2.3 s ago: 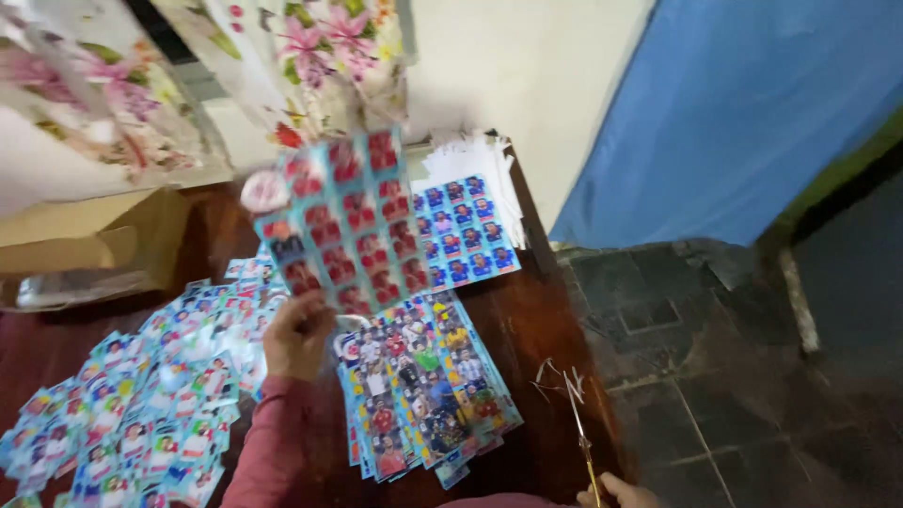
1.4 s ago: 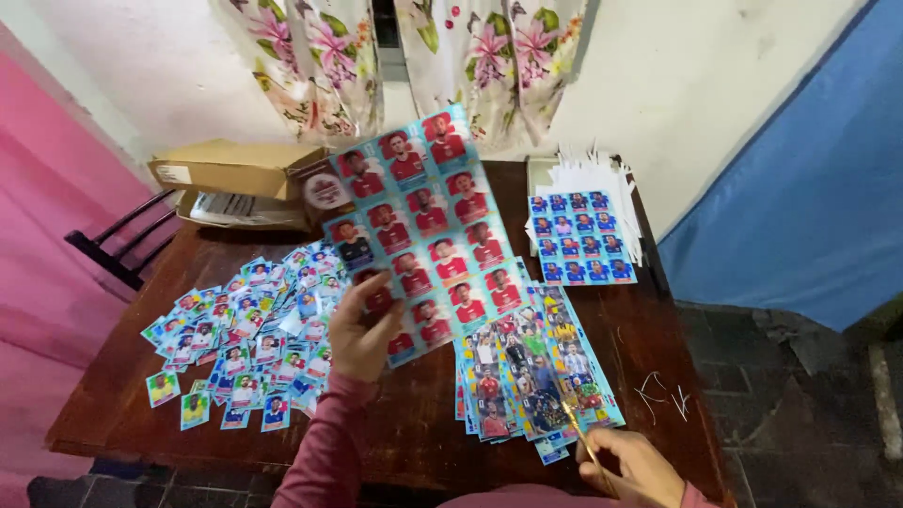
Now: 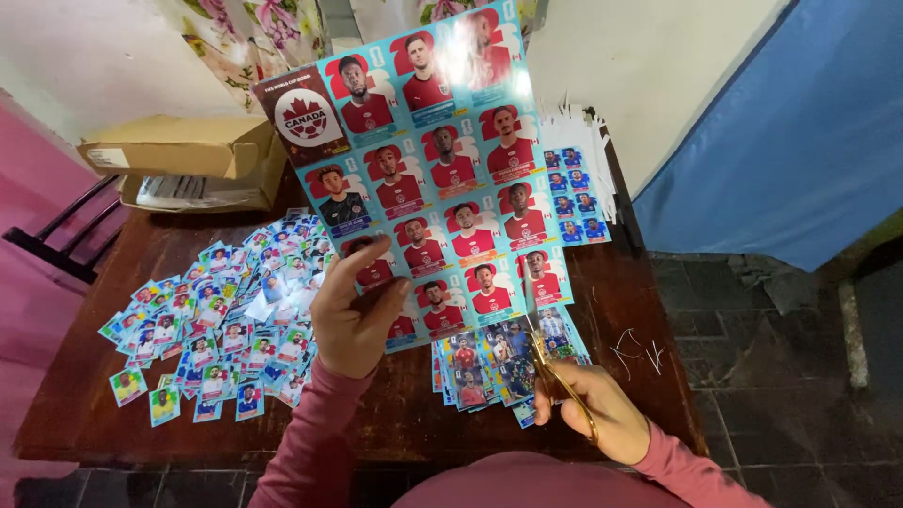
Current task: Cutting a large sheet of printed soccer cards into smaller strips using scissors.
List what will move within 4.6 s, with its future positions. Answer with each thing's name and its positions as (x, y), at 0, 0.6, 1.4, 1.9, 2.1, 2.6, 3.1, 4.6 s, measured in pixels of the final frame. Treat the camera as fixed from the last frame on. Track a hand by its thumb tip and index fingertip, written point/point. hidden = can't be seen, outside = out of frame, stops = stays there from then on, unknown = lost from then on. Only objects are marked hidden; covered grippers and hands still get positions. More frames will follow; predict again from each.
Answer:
Canada soccer card sheet: (420, 181) (429, 183) (429, 187) (432, 196) (433, 207) (447, 247) (450, 245) (468, 300)
left hand: (404, 285)/(383, 245) (408, 288)/(390, 248) (409, 289)/(388, 250) (409, 293)/(391, 252) (408, 295)/(389, 255) (418, 323)/(408, 282) (422, 320)/(410, 279) (440, 364)/(431, 324)
right hand: (565, 405)/(541, 407) (549, 408)/(550, 401) (542, 407)/(554, 414) (541, 410)/(557, 415) (547, 416)/(553, 423) (525, 380)/(527, 391) (521, 381)/(531, 393) (523, 373)/(531, 384)

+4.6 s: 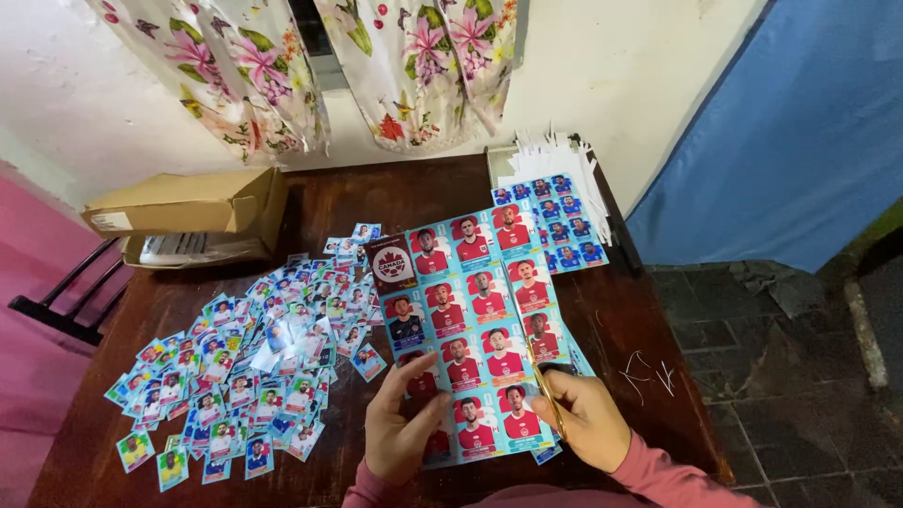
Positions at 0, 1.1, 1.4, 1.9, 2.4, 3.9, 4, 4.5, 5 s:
Canada soccer card sheet: (468, 332) (480, 337) (488, 354) (492, 352) (496, 357) (423, 224) (430, 219) stops
gold-handled scissors: (540, 381) (544, 379) (552, 371) (554, 372) (557, 374) (528, 379) stops
left hand: (445, 398)/(434, 359) (452, 408)/(442, 370) (461, 420)/(452, 383) (465, 421)/(456, 381) (468, 423)/(461, 384) (431, 302)/(404, 254) (438, 303)/(412, 253) (443, 308)/(417, 257) (445, 310)/(418, 258)
right hand: (530, 401)/(539, 411) (536, 408)/(550, 411) (541, 386)/(540, 387) (540, 389)/(552, 399) (543, 388)/(556, 399) (541, 428)/(538, 434) (542, 424)/(536, 431) (552, 430)/(538, 432) (550, 428)/(537, 432)

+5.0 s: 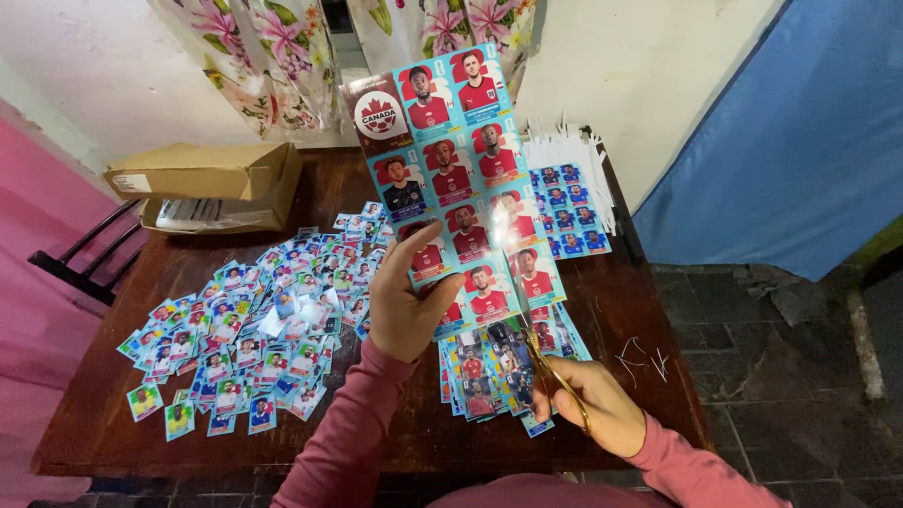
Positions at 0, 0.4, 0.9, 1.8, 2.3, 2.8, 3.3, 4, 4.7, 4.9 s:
Canada soccer card sheet: (454, 190) (455, 188) (455, 198) (454, 215) (455, 244) (482, 283) (484, 280) (489, 280) (492, 318) (496, 323)
gold-handled scissors: (535, 346) (538, 347) (539, 348) (538, 362) (527, 361) (542, 377) (545, 384) (551, 391) (540, 376) (539, 367)
left hand: (458, 279)/(436, 226) (460, 279)/(437, 227) (459, 283)/(436, 233) (460, 297)/(439, 248) (451, 317)/(434, 268) (481, 348)/(464, 299) (486, 353)/(467, 302) (494, 352)/(473, 303) (469, 343)/(459, 301) (473, 346)/(463, 304)
right hand: (554, 397)/(540, 405) (549, 401)/(547, 406) (545, 402)/(555, 412) (547, 408)/(553, 420) (572, 386)/(556, 428) (543, 400)/(540, 421) (542, 413)/(552, 427) (543, 414)/(556, 428) (543, 400)/(541, 420) (534, 389)/(531, 394)

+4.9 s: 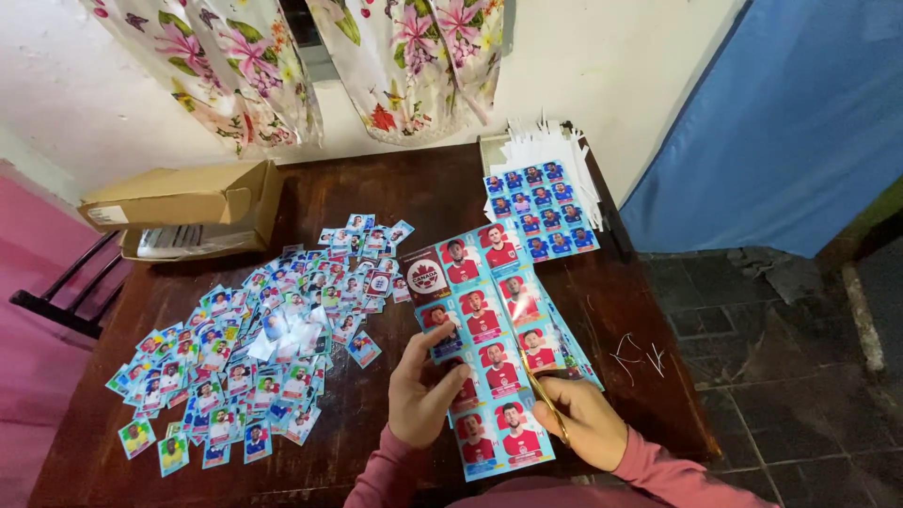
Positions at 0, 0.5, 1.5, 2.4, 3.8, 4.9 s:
Canada soccer card sheet: (487, 343) (485, 341) (486, 345) (502, 358) (392, 224) (438, 216)
gold-handled scissors: (535, 382) (530, 384) (531, 372) (541, 363) (523, 378) (522, 379)
left hand: (465, 369)/(452, 326) (463, 364)/(450, 323) (464, 372)/(453, 329) (482, 383)/(474, 338) (420, 306)/(393, 260) (459, 314)/(437, 258)
right hand: (531, 407)/(530, 411) (525, 409)/(539, 420) (530, 406)/(531, 410) (533, 377)/(529, 387) (540, 423)/(545, 430) (543, 429)/(537, 435)

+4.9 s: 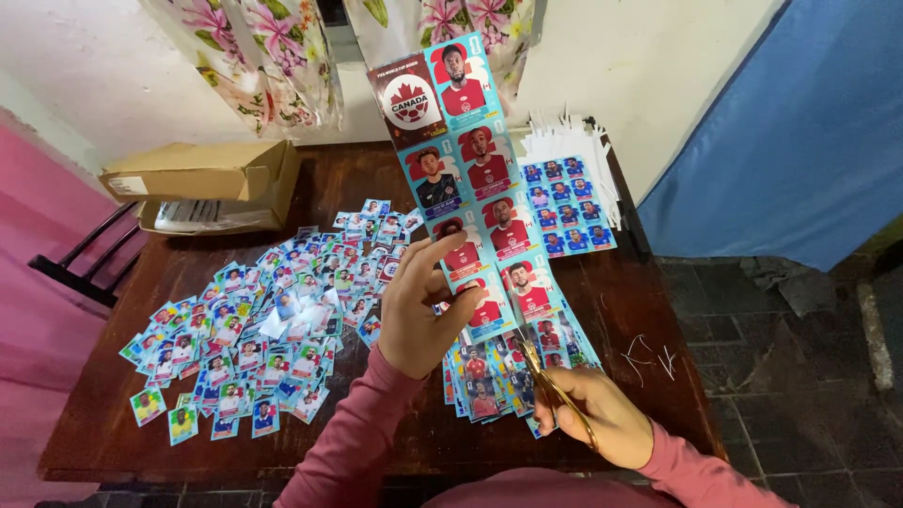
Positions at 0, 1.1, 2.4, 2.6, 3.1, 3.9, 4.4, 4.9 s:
Canada soccer card sheet: (463, 193) (468, 201) (493, 289) (497, 286) (501, 287) (505, 323) (511, 322) (516, 322)
gold-handled scissors: (535, 363) (539, 370) (540, 393) (541, 393) (542, 391) (541, 379) stops
left hand: (477, 293)/(459, 236) (483, 295)/(465, 238) (485, 340)/(466, 291) (486, 339)/(469, 289) (489, 336)/(471, 287) (487, 337)/(484, 291) (491, 334)/(488, 288) (494, 335)/(492, 288)
right hand: (555, 412)/(547, 419) (541, 414)/(568, 425) (538, 423)/(551, 431) (538, 423)/(554, 434) (541, 422)/(564, 432) (543, 405)/(532, 410) (544, 400)/(537, 409) (548, 403)/(546, 412)

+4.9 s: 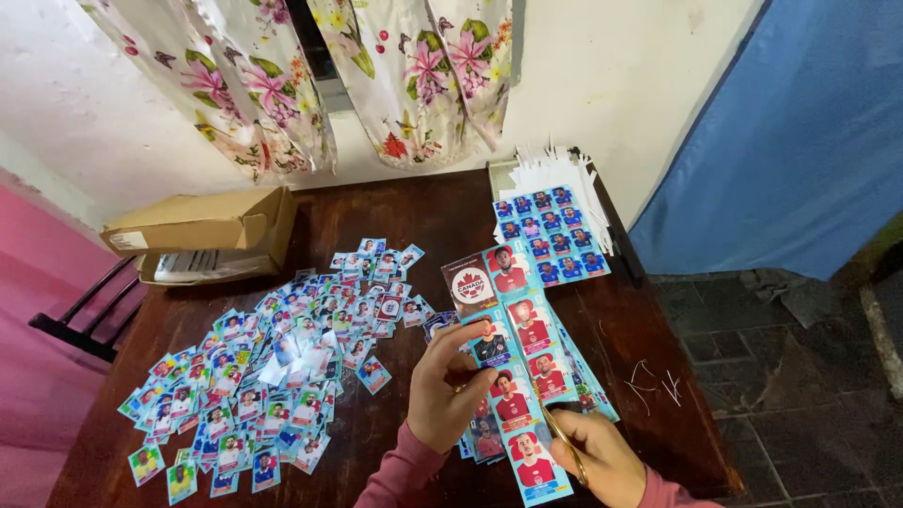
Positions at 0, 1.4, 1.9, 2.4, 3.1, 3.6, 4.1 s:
Canada soccer card sheet: (511, 361) (508, 358) (514, 391) stops
gold-handled scissors: (547, 416) (545, 409) (550, 409) (547, 401) (547, 396) stops
left hand: (490, 375)/(484, 328) (484, 367)/(475, 324) (495, 359)/(486, 316) (497, 363)/(489, 318) (498, 356)/(492, 313) (497, 359)/(491, 313) (504, 362)/(497, 316)
right hand: (549, 443)/(549, 451) (543, 446)/(571, 457) (547, 441)/(568, 448) (544, 432)/(561, 445) (543, 429)/(566, 444) (541, 432)/(562, 441) (544, 424)/(560, 431)

